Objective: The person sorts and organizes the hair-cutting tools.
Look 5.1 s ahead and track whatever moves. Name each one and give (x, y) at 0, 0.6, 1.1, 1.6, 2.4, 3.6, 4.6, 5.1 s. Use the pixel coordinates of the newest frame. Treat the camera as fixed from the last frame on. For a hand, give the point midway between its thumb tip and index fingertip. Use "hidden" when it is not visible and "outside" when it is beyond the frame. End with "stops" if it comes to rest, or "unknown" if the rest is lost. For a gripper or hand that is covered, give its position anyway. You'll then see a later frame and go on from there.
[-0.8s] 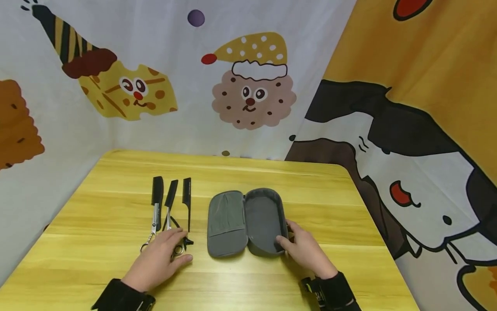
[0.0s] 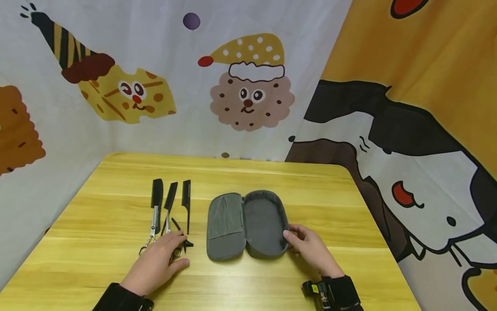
black hair clip: (178, 226) (177, 224) (179, 221) (186, 221) (237, 230) (260, 221) (264, 214) (261, 217)
left hand: (189, 251) (192, 250) (187, 244) (195, 246) (246, 258) (219, 230) (225, 236) (226, 236)
right hand: (288, 230) (288, 230) (288, 230) (291, 224) (242, 263) (267, 237) (276, 231) (276, 232)

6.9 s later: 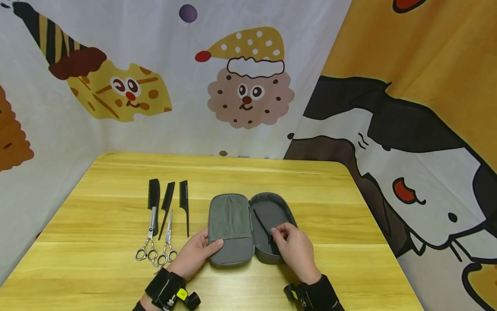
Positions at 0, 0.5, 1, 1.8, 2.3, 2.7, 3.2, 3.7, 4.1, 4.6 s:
black tail comb: (186, 206) (186, 206) (186, 206) (186, 206) (186, 206) (186, 206) (186, 206) (185, 204) (189, 205) (196, 211)
left hand: (227, 236) (227, 235) (227, 234) (226, 233) (224, 231) (224, 230) (223, 231) (196, 223) (190, 223) (186, 230)

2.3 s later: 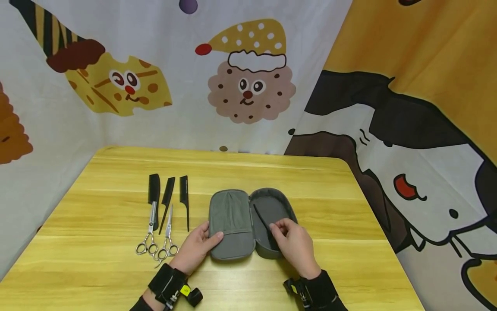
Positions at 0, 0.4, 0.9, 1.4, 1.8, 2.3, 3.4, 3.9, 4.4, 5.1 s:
black tail comb: (186, 200) (186, 200) (186, 200) (186, 200) (190, 200) (196, 207) (270, 216) (274, 212) (272, 211) (261, 212)
left hand: (224, 226) (224, 226) (223, 227) (197, 218) (191, 218) (186, 225) (252, 245) (237, 228) (219, 216) (221, 220)
right hand: (275, 229) (271, 230) (269, 232) (269, 232) (269, 232) (269, 233) (255, 241) (262, 235) stops

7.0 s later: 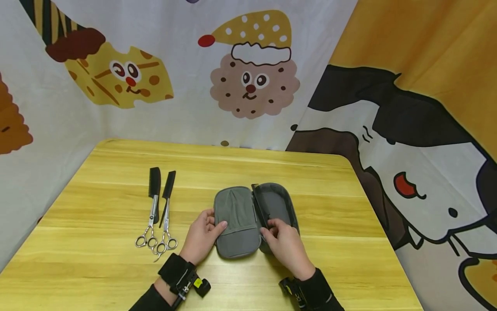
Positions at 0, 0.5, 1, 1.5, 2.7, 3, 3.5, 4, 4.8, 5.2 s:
left hand: (223, 217) (222, 216) (223, 217) (223, 217) (223, 217) (223, 216) (203, 206) (162, 202) (163, 207) (166, 216)
right hand: (267, 228) (266, 228) (266, 228) (266, 228) (260, 232) (258, 236) stops

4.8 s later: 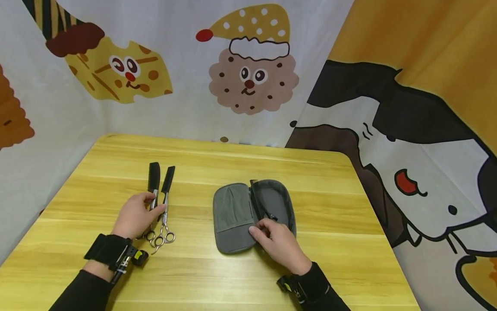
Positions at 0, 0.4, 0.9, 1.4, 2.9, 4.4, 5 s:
black tail comb: (165, 191) (164, 192) (168, 193) (168, 188) (273, 208) (262, 203) (260, 201)
left hand: (161, 202) (164, 211) (163, 215) (162, 208) (254, 233) (225, 220) (225, 220)
right hand: (254, 232) (254, 232) (254, 232) (254, 232) (266, 224) (275, 220) (268, 220)

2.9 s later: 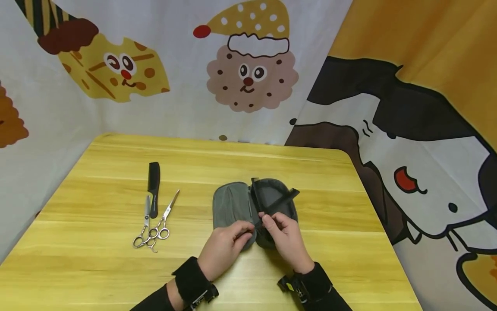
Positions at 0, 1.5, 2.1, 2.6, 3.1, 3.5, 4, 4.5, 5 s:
black tail comb: (273, 207) (262, 202) stops
left hand: (255, 233) (225, 220) stops

